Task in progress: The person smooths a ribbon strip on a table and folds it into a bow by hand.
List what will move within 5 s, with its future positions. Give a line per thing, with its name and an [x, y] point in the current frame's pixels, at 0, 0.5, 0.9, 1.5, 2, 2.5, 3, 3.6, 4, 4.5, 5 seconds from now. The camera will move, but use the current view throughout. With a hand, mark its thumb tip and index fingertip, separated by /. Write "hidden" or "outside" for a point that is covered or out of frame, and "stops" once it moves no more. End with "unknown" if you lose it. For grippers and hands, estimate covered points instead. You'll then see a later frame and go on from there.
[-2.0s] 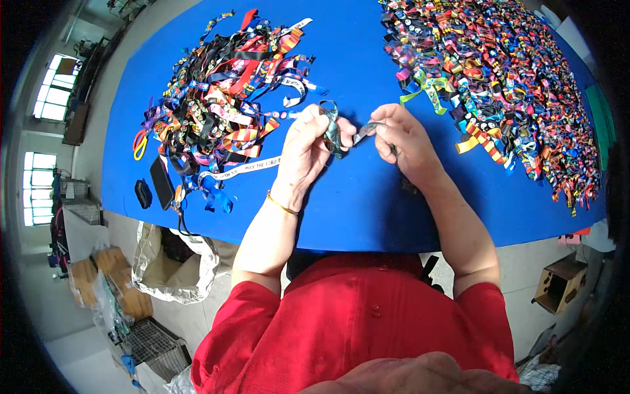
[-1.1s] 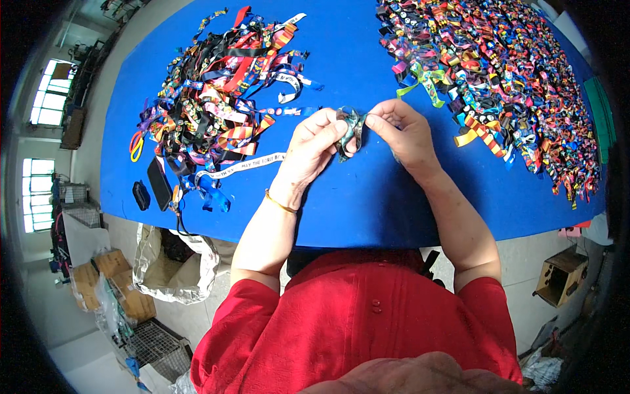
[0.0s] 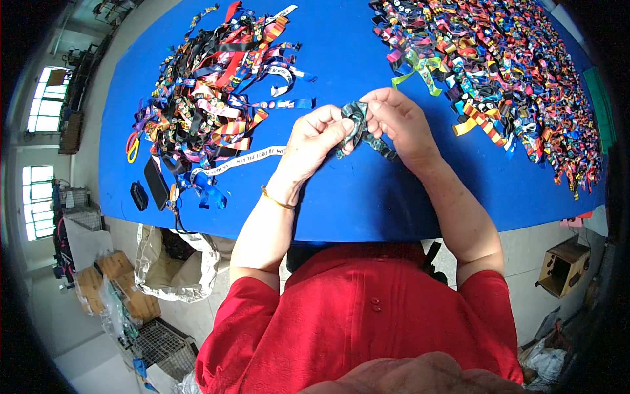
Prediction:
left hand: [351, 124]/[347, 131] [346, 117]/[348, 127] [326, 104]/[334, 110] [341, 113]/[349, 125] [351, 122]/[354, 123] [347, 122]/[349, 118] [347, 122]/[344, 122] [351, 122]/[349, 123] [349, 119]/[348, 119] [349, 120]/[347, 124] [347, 116]/[346, 118]
right hand: [371, 106]/[364, 106] [367, 110]/[362, 107] [379, 99]/[375, 93] [373, 112]/[365, 96] [364, 118]/[355, 113] [370, 109]/[368, 99] [368, 113]/[363, 98] [361, 118]/[358, 99] [362, 115]/[360, 104] [362, 117]/[361, 107] [357, 122]/[358, 109]

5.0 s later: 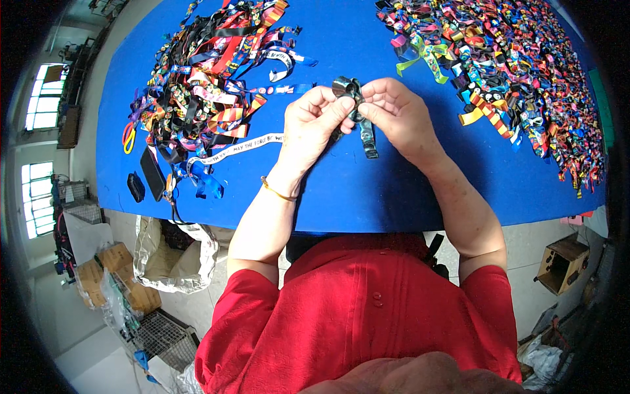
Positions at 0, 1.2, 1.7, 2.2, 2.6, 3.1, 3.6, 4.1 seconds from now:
left hand: [349, 102]/[348, 104] [331, 86]/[341, 88] [334, 89]/[343, 98] [337, 91]/[347, 100] [342, 98]/[352, 100] [341, 97]/[352, 100] [347, 104]/[356, 105] [345, 102]/[355, 101]
right hand: [360, 108]/[362, 95] [373, 94]/[372, 87] [373, 96]/[373, 93] [370, 99]/[371, 100] [371, 96]/[369, 98] [370, 97]/[366, 90] [370, 91]/[360, 96] [367, 96]/[358, 101]

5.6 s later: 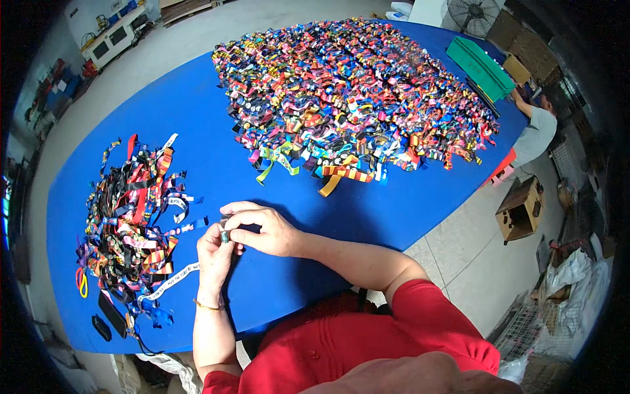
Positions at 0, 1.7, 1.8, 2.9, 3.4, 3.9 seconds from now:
dark green patterned ribbon: [225, 236] [229, 220] [229, 219] [231, 221] [229, 222] [234, 222]
left hand: [233, 231]/[236, 231] [217, 221]/[228, 220] [217, 221]/[229, 220] [215, 218]/[228, 227] [220, 222]/[231, 229] [227, 224]/[234, 228]
right hand: [235, 235]/[230, 229] [242, 213]/[238, 205] [242, 213]/[238, 205] [240, 220]/[236, 208] [240, 226]/[235, 209] [242, 220]/[236, 203]

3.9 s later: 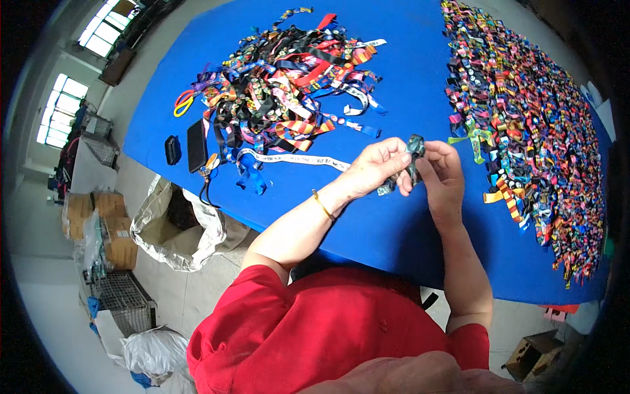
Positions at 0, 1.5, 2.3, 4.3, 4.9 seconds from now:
dark green patterned ribbon: [413, 158] [412, 147] [413, 143] [405, 154] [410, 170]
left hand: [408, 154]/[408, 162] [412, 152]/[409, 160] [403, 140]/[404, 151] [409, 165]/[413, 152] [405, 164]/[408, 158]
right hand: [420, 162]/[427, 145] [419, 160]/[422, 148] [427, 156]/[420, 158] [413, 163]/[409, 165] [422, 156]/[414, 162]

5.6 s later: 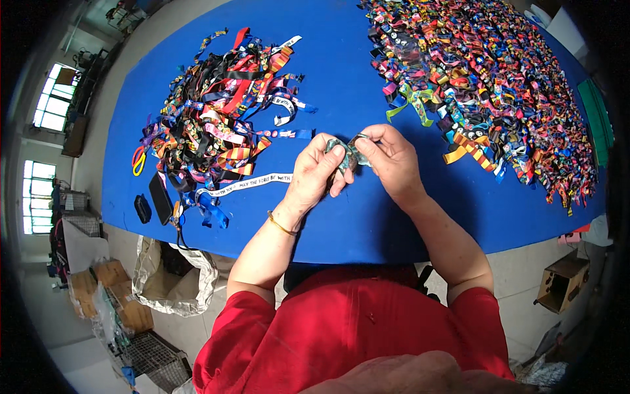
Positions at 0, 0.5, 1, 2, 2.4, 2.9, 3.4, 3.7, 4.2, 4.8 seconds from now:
left hand: [339, 146]/[343, 152] [333, 144]/[331, 144] [340, 157]/[328, 154] [345, 162]/[330, 157] [346, 161]/[333, 155] [344, 160]/[332, 155] [347, 160]/[333, 156] [347, 162]/[333, 160] [342, 157]/[331, 158] [344, 161]/[335, 163]
right hand: [361, 144]/[359, 141] [355, 159]/[352, 152] [357, 156]/[350, 135] [354, 157]/[350, 141] [355, 158]/[350, 140] [351, 160]/[348, 139] [353, 158]/[351, 135] [352, 159]/[351, 137] [350, 163]/[350, 138] [361, 143]/[350, 153]

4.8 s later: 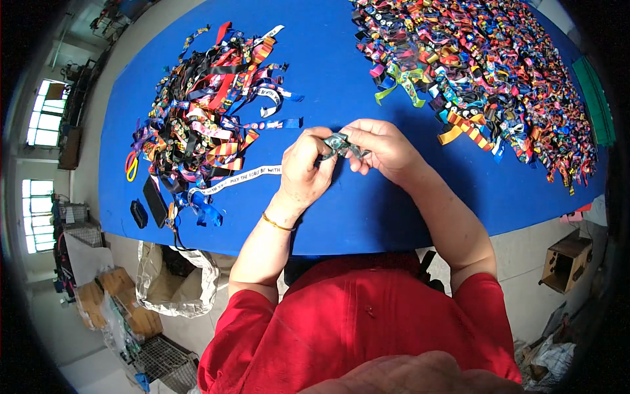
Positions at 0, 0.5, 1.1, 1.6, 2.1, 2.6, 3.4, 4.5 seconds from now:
dark green patterned ribbon: [340, 145] [340, 147] [341, 147] [345, 143] [350, 139] [352, 121] [338, 137] [336, 160]
left hand: [334, 148]/[324, 151] [334, 151]/[328, 153] [333, 152]/[327, 153] [338, 149]/[331, 154] [345, 150]/[333, 155] [337, 143]/[332, 137] [322, 145]/[329, 139] [332, 142]/[338, 141]
right hand: [350, 128]/[340, 139] [349, 136]/[343, 146] [346, 137]/[343, 147] [353, 131]/[349, 142] [355, 121]/[351, 130] [367, 106]/[364, 110] [357, 125]/[358, 122] [346, 136]/[345, 135]

